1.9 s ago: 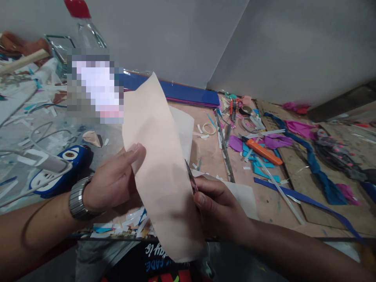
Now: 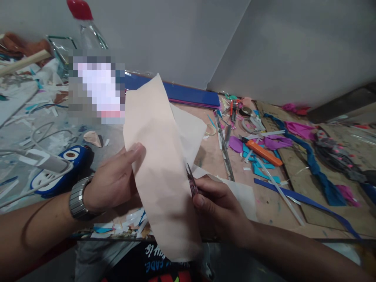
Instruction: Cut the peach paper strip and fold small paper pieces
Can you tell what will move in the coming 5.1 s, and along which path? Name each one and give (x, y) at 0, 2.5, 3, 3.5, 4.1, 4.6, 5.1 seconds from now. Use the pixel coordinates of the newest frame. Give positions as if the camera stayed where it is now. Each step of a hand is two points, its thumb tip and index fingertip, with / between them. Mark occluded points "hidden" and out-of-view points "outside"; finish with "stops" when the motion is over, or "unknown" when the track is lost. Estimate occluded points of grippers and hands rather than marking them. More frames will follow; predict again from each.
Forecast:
peach paper sheet: (164, 165) hidden (162, 159) stops
small pink-handled scissors: (193, 186) (192, 182) (188, 186) stops
right hand: (193, 195)/(181, 191) (189, 189)/(184, 198) (186, 197)/(177, 199) (182, 194)/(174, 197) (183, 195)/(178, 190) (179, 194)/(178, 199) (180, 197)/(178, 202)

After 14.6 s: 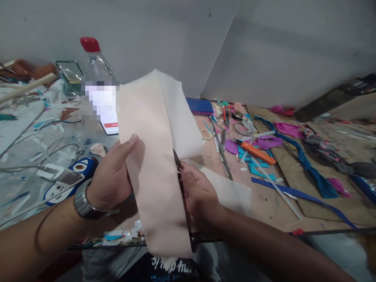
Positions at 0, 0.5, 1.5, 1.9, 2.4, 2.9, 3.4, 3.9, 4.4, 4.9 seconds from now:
peach paper sheet: (159, 158) (158, 160) (155, 164) (155, 165) (155, 161) (149, 159) (151, 163) stops
small pink-handled scissors: (180, 168) (178, 168) (177, 169) (175, 169) (174, 175) (172, 178) (174, 172) (174, 171) stops
right hand: (181, 165)/(165, 163) (177, 168)/(167, 164) (173, 175)/(164, 164) (175, 172)/(164, 164) (171, 178)/(163, 165) (168, 187)/(168, 171) (173, 183)/(168, 166) (171, 180)/(168, 163) (170, 178)/(164, 167) (171, 177)/(164, 165)

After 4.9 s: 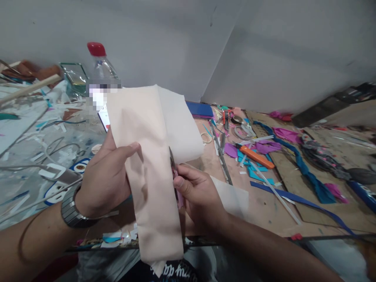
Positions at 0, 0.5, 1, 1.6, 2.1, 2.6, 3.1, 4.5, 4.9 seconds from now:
peach paper sheet: (153, 165) (153, 165) (154, 165) (154, 162) (154, 163) (154, 166) (155, 165) (158, 173) (159, 174)
left hand: (142, 141)/(131, 113) (143, 141)/(131, 111) (143, 142)/(133, 114) (143, 141)/(131, 110) (141, 143)/(130, 110) (143, 143)/(135, 116) (143, 144)/(135, 116) (148, 146)/(139, 122) (149, 149)/(139, 124)
right hand: (172, 179)/(165, 167) (171, 177)/(164, 166) (171, 176)/(164, 169) (173, 181)/(165, 174) (174, 179)/(166, 172) (175, 177)/(167, 172) (176, 177)/(166, 170) (177, 172)/(167, 166) (175, 169)/(168, 164)

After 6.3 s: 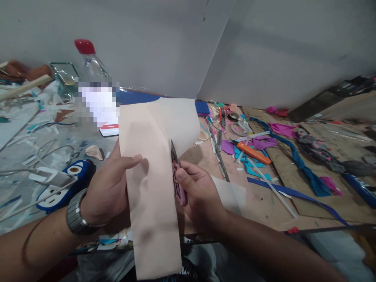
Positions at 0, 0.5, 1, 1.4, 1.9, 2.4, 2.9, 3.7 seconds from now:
peach paper sheet: (155, 179) (149, 171) (152, 176) (153, 178) (153, 179) (153, 180) (155, 182) (155, 185)
left hand: (148, 152)/(143, 129) (150, 140)/(149, 133) (158, 150)/(154, 138) (159, 152)/(156, 140) (160, 155)/(156, 141) (160, 155)/(155, 142) (160, 157)/(157, 145) (162, 158)/(159, 148)

